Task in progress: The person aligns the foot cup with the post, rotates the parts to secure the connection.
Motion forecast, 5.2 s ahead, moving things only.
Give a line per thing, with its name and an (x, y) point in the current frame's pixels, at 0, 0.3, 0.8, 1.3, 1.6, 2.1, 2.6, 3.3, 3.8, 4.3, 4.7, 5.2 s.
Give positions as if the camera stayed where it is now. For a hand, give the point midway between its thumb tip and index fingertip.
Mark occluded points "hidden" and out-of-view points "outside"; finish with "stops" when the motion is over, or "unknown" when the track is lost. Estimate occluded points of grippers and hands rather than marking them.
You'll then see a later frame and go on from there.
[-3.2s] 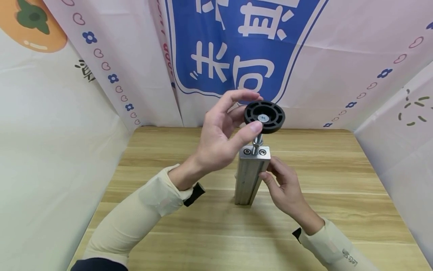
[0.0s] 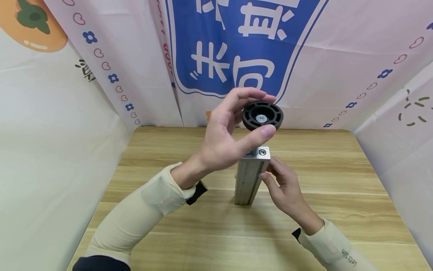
left hand: (260, 112) (262, 114) (257, 114) (252, 110) (249, 110) (255, 109) (260, 114) (254, 112) (258, 114) (254, 111) (256, 111) (259, 112)

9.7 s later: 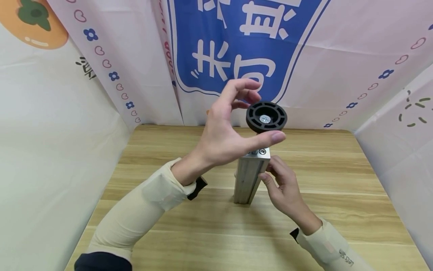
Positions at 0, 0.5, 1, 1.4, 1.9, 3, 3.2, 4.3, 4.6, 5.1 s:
left hand: (263, 111) (263, 111) (258, 110) (258, 109) (261, 112) (257, 110) (259, 111) (255, 105) (257, 105) (262, 110)

